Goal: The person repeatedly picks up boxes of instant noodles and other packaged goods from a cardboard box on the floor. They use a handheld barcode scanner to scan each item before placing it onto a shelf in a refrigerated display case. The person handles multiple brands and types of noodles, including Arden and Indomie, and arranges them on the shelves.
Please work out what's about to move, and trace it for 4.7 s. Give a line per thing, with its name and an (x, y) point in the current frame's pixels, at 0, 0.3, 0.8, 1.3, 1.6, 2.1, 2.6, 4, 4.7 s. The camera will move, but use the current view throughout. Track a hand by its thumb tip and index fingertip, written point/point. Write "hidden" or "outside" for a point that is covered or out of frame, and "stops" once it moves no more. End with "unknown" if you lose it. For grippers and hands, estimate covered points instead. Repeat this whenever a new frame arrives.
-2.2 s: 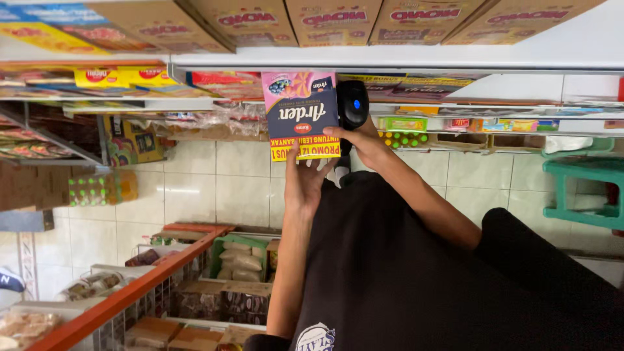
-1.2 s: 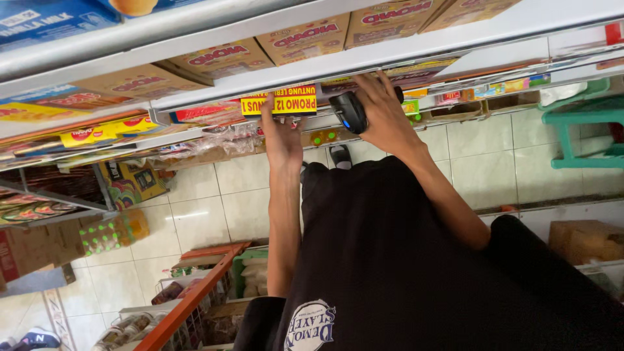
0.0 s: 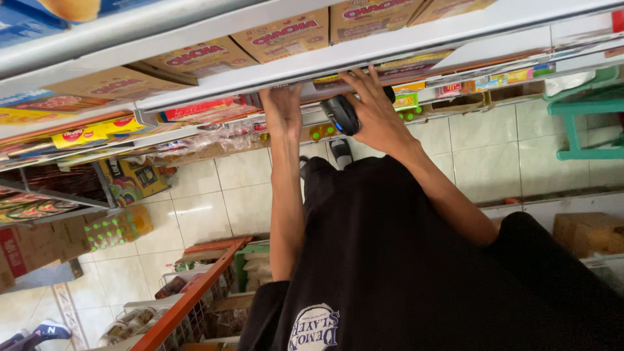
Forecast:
black handheld barcode scanner: (341, 114) (341, 115) (341, 114) (341, 114) (341, 117) (330, 114) (331, 108) (331, 91) (339, 88)
left hand: (263, 78)/(269, 62) (253, 80)/(268, 59) (253, 74)/(266, 58) (249, 79)/(262, 61) (248, 76)/(261, 59) (249, 72)/(260, 58) (256, 73)/(255, 62) (237, 73)/(271, 50) (256, 63)/(277, 50)
right hand: (342, 123)/(342, 95) (342, 124)/(343, 94) (344, 129)/(346, 96) (349, 124)/(348, 98) (351, 124)/(350, 102) (346, 128)/(338, 98) (333, 131)/(325, 97) (309, 110)/(324, 89) (314, 100)/(339, 90)

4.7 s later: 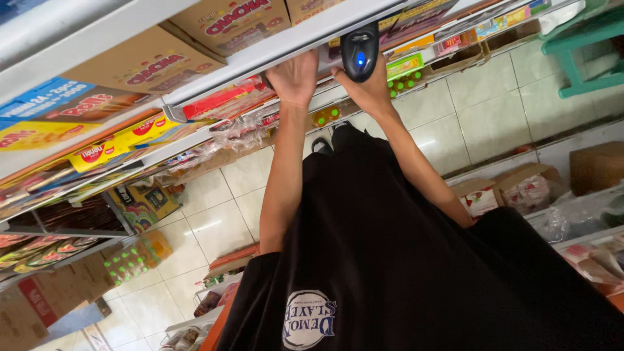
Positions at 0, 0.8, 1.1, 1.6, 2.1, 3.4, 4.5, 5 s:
black handheld barcode scanner: (360, 51) (430, 59) (482, 16) (484, 9) (477, 10) (419, 101) (359, 141) (367, 142)
left hand: (269, 43)/(289, 23) (335, 45)/(327, 35) (341, 40)/(335, 31) (352, 40)/(335, 40) (364, 35)/(348, 25) (357, 39)/(337, 27) (264, 79)/(180, 127) (259, 84)/(178, 130)
right hand: (336, 69)/(359, 54) (398, 66)/(440, 53) (447, 35)/(483, 16) (456, 33)/(470, 10) (451, 39)/(470, 23) (396, 125)/(399, 94) (350, 166)/(341, 148) (355, 165)/(349, 150)

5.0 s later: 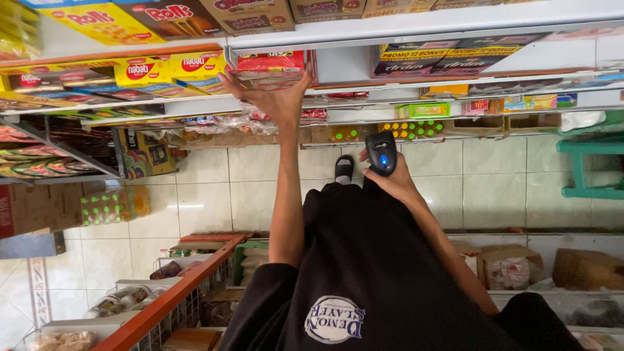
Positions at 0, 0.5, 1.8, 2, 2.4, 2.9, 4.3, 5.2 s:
black handheld barcode scanner: (382, 153) (381, 157) (326, 91) (325, 89) (329, 83) (328, 86) (566, 223) outside
left hand: (307, 66)/(224, 76) (308, 57)/(220, 65) (278, 69)/(224, 56) (279, 72)/(236, 59) (273, 73)/(238, 66) (270, 71)/(241, 64) (564, 226)/(577, 219) outside
right hand: (364, 171)/(364, 155) (365, 174)/(364, 161) (311, 116)/(319, 103) (311, 114)/(320, 102) (316, 108)/(329, 89) (313, 111)/(323, 95) (541, 223)/(545, 220) outside

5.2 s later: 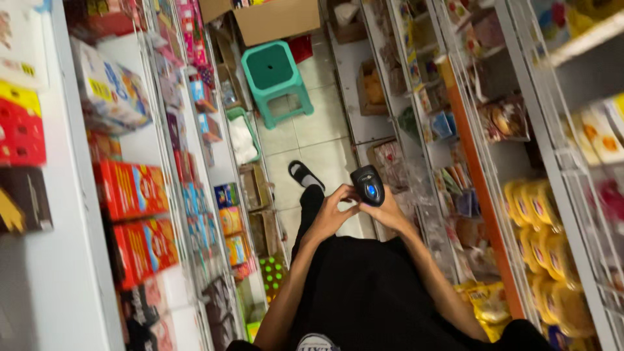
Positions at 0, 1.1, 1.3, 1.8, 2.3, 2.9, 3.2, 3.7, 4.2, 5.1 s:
black handheld barcode scanner: (369, 185) outside outside outside outside outside outside outside (292, 48) (245, 46)
navy and pink Arden strawberry cookie box: hidden outside outside outside outside outside outside (238, 99) (276, 138) (295, 134)
left hand: (362, 206)/(359, 193) outside outside outside outside outside outside (240, 94)/(234, 133) (278, 127)/(287, 188) (330, 166)/(304, 167)
right hand: (360, 205)/(361, 190) outside outside outside outside outside outside (261, 10)/(232, 5) (313, 42)/(300, 37) (268, 55)/(258, 69)

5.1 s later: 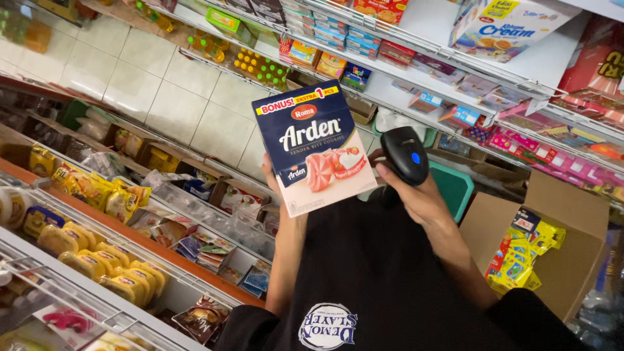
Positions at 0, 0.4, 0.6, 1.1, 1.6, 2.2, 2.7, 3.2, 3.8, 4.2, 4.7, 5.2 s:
black handheld barcode scanner: (406, 155) (393, 139) (376, 124) (351, 106) (303, 47) outside outside (222, 10) (210, 18) (214, 22) (218, 24) (231, 27)
navy and pink Arden strawberry cookie box: (314, 148) (330, 154) (313, 143) (297, 125) (248, 56) outside outside outside outside outside outside outside
left hand: (262, 154)/(283, 135) (277, 151)/(289, 131) (264, 147)/(255, 127) (245, 128)/(250, 110) (226, 63)/(212, 48) outside outside outside outside outside outside outside
right hand: (380, 169)/(379, 152) (364, 165)/(360, 139) (349, 155)/(353, 118) (324, 132)/(331, 103) (274, 76)/(289, 58) outside outside (204, 3)/outside (194, 11)/(205, 3) (199, 12)/(214, 4) (203, 14)/(219, 7) (214, 17)/(230, 10)

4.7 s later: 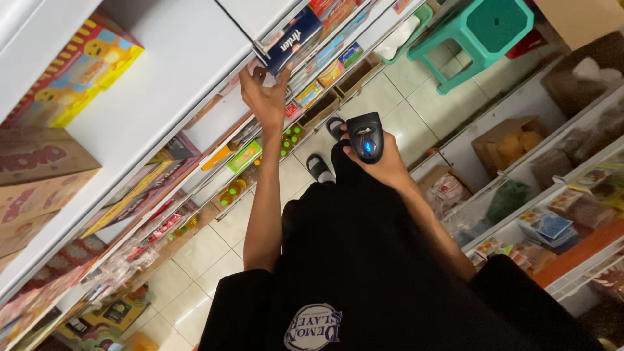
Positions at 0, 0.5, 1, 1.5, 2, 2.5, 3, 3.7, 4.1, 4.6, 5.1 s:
black handheld barcode scanner: (366, 137) (370, 126) (363, 126) (377, 28) outside outside outside outside outside outside outside
navy and pink Arden strawberry cookie box: (292, 41) (288, 28) (288, 37) (288, 37) (288, 37) (288, 37) (288, 37) hidden hidden hidden hidden
left hand: (288, 66)/(253, 55) (292, 51)/(258, 45) (296, 67)/(256, 57) (293, 56)/(267, 42) (291, 61)/(254, 58) (327, 40)/(295, 61) outside outside outside outside outside
right hand: (345, 149)/(346, 129) (349, 139)/(350, 120) (343, 140)/(344, 120) (356, 21)/(381, 9) outside outside outside outside outside outside outside

